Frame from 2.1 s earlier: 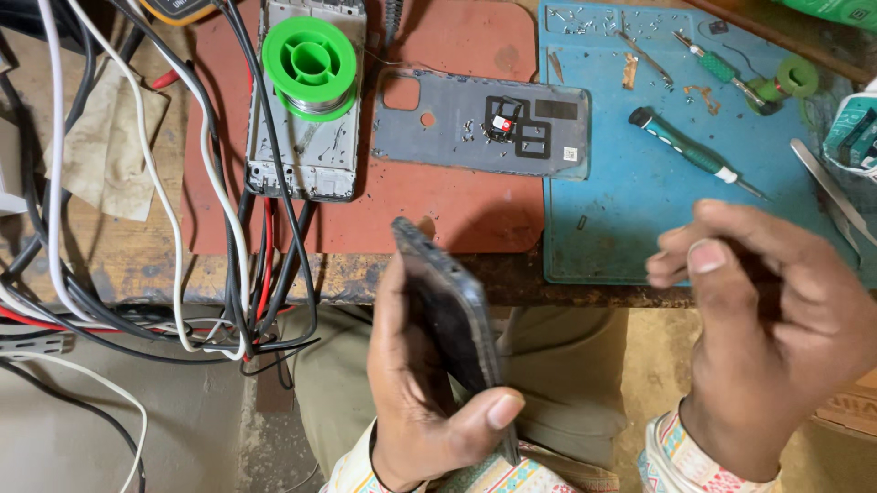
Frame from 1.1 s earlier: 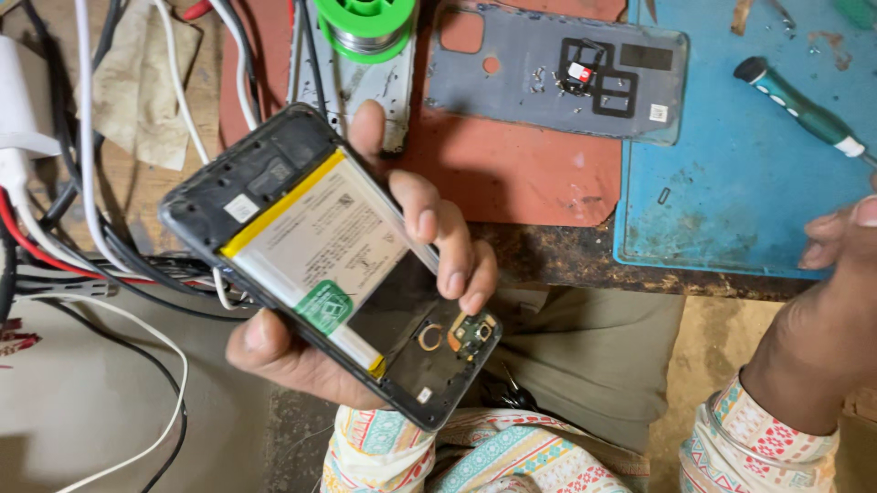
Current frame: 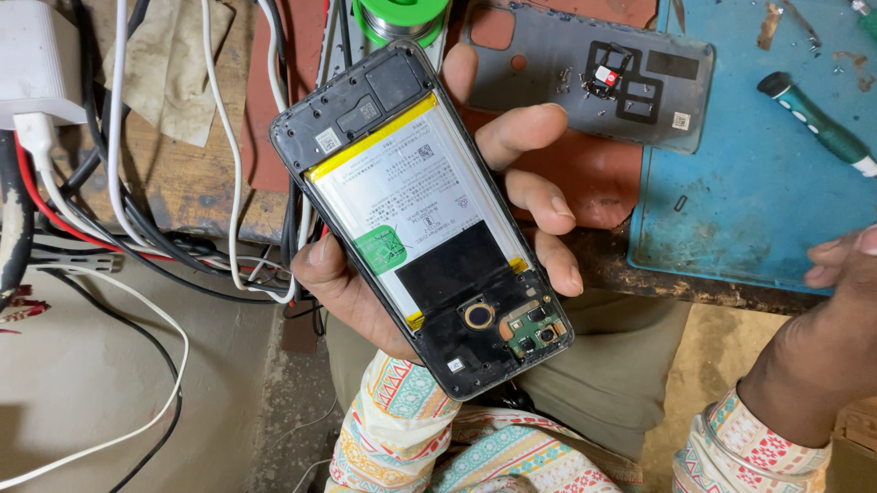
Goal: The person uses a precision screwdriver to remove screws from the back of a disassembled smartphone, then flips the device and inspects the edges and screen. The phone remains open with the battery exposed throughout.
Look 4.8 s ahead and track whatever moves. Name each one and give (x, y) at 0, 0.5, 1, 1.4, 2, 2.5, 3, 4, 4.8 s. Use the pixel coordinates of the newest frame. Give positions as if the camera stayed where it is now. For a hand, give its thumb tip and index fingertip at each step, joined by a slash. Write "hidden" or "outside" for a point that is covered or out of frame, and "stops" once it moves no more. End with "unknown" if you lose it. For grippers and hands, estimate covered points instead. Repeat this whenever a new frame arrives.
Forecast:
dark smartphone with exposed battery: (418, 219) (450, 158) (548, 137) (590, 161) (730, 374) (743, 393) (730, 378) (625, 376) (628, 395)
left hand: (339, 260)/(458, 104) (366, 177)/(488, 74) (559, 158)/(456, 19) (671, 269)/(491, 18) (809, 468)/(745, 262) (789, 466)/(737, 270) (742, 475)/(700, 245) (676, 421)/(574, 250) (647, 448)/(602, 293)
right hand: (852, 263)/(825, 263) (866, 257)/(855, 244) (639, 292)/(676, 244) (650, 296)/(710, 225) (855, 447)/outside outside (773, 429)/outside (749, 422)/(755, 371) (734, 455)/(720, 384)

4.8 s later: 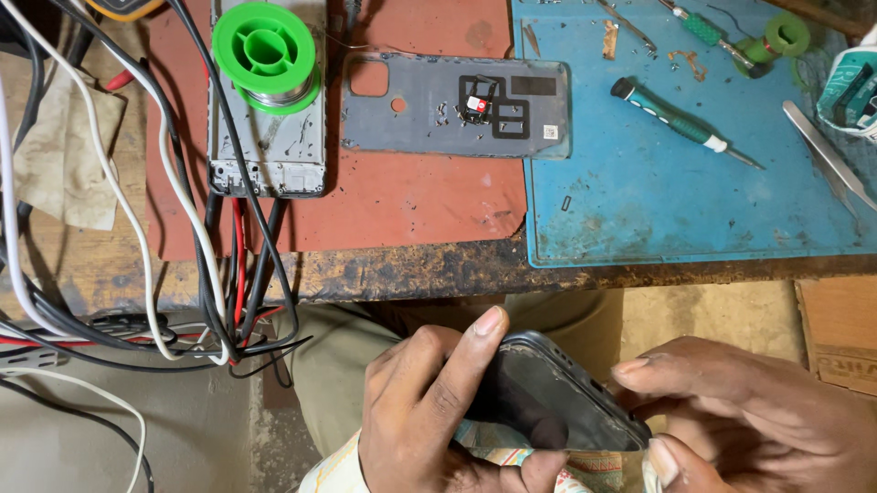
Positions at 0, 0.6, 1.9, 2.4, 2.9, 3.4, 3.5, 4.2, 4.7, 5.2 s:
dark smartphone with exposed battery: (548, 400) (524, 404) (578, 411) (605, 379) (504, 328) (475, 290) (468, 282) (490, 243) (460, 268) (477, 286)
left hand: (566, 451)/(492, 312) (455, 425)/(599, 316) (562, 468)/(578, 360) (620, 454)/(588, 285) (558, 254)/(607, 164) (515, 223)/(577, 142) (513, 219)/(577, 144) (525, 244)/(574, 142) (510, 228)/(566, 144) (514, 235)/(573, 148)
right hand: (659, 436)/(634, 370) (714, 403)/(715, 348) (709, 434)/(658, 348) outside/(777, 373) outside/(737, 55) (511, 228)/(629, 75) (477, 223)/(615, 42) (626, 295)/(624, 123) (455, 267)/(544, 69) (477, 288)/(561, 105)

